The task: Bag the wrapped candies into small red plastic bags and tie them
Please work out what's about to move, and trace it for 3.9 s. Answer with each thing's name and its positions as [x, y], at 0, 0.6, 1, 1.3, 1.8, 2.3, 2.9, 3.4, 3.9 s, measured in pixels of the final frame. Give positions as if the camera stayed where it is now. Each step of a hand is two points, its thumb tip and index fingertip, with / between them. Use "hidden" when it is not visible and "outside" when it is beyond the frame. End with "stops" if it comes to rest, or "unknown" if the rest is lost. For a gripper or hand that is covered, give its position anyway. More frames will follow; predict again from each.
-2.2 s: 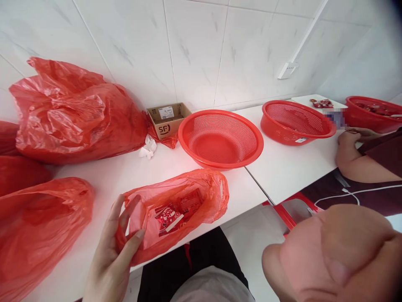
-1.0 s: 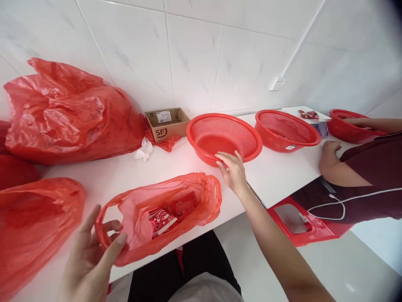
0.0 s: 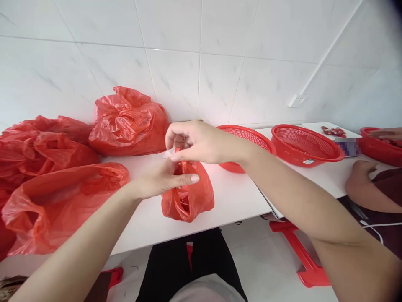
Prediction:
small red plastic bag with candies: [188, 191] [177, 183] [182, 191] [183, 192] [180, 202] [179, 208] [171, 190] [183, 200] [180, 202]
left hand: [196, 173]/[200, 159] [179, 164]/[178, 171] [166, 168]/[176, 162] [165, 188]/[172, 187] [169, 179]/[178, 179] [177, 182]/[177, 193] [165, 178]/[164, 178] [177, 188]/[175, 187] [178, 192]/[177, 191]
right hand: [174, 157]/[174, 150] [181, 157]/[177, 153] [177, 166]/[168, 159] [193, 157]/[193, 166] [174, 162]/[176, 170] [180, 166]/[182, 164] [185, 193]/[184, 191] [177, 195]/[174, 193] [181, 191]/[179, 184]

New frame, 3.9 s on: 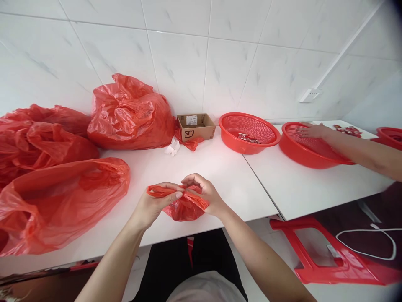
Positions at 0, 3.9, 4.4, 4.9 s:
small red plastic bag: hidden hidden [78, 190] [98, 164]
wide empty red plastic bag: [62, 203] hidden [51, 214] [61, 206]
right hand: [185, 192]/[182, 184] [126, 232]/[113, 217] [111, 220]/[105, 217] [110, 186]/[108, 181]

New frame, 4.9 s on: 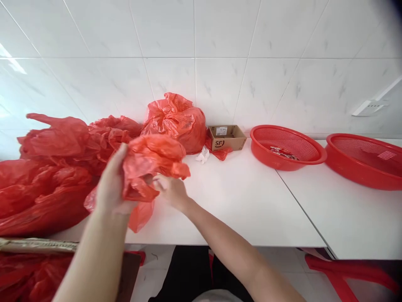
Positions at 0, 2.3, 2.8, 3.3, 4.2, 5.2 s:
small red plastic bag: [154, 164] [227, 191] [216, 196] [216, 201] [222, 207] [234, 230]
right hand: [157, 183]/[155, 178] [261, 173]/[257, 180] [233, 198]/[229, 199] [252, 221]/[255, 230] [260, 223]/[246, 218] [278, 181]/[279, 166]

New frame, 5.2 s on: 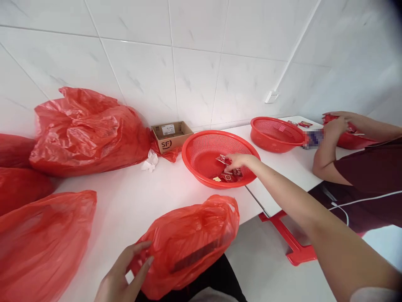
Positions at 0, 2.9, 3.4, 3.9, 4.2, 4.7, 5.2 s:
small red plastic bag: [187, 243] [173, 225] [173, 225] [178, 228] [179, 228] [171, 233] [170, 233]
red and gold candy packet: hidden hidden hidden [210, 178] [207, 168] [163, 245] [163, 245]
right hand: [224, 171]/[224, 156] [217, 177]/[212, 170] [217, 183]/[215, 182] [210, 186]/[209, 186] [208, 168]/[209, 169] [179, 210]/[172, 200] [224, 160]/[223, 149]

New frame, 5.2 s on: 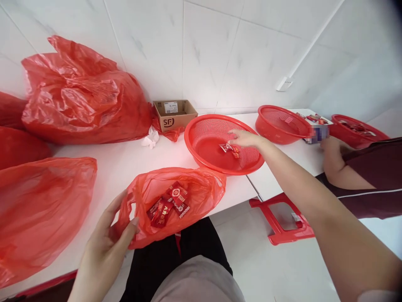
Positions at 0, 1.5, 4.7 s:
small red plastic bag: [170, 204] [167, 207] [144, 204]
red and white candy packet: [225, 148] [170, 188] hidden
left hand: [141, 216]/[124, 192] [140, 222]/[133, 220] [145, 134]/[151, 158]
right hand: [227, 143]/[227, 132] [177, 202]/[159, 182] [123, 145]/[112, 129]

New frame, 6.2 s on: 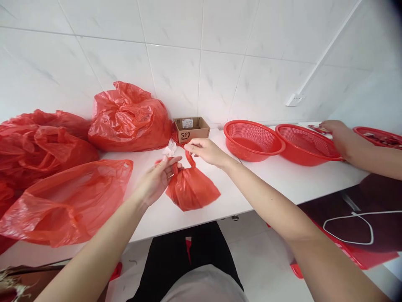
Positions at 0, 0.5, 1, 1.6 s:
small red plastic bag: [190, 185] [187, 192] [185, 187] [188, 194]
left hand: [169, 155]/[182, 161] [183, 168]/[186, 176] [187, 179]/[183, 181] [180, 177]/[182, 173]
right hand: [184, 145]/[188, 154] [188, 159]/[191, 156] [191, 181]/[188, 174] [187, 179]/[186, 181]

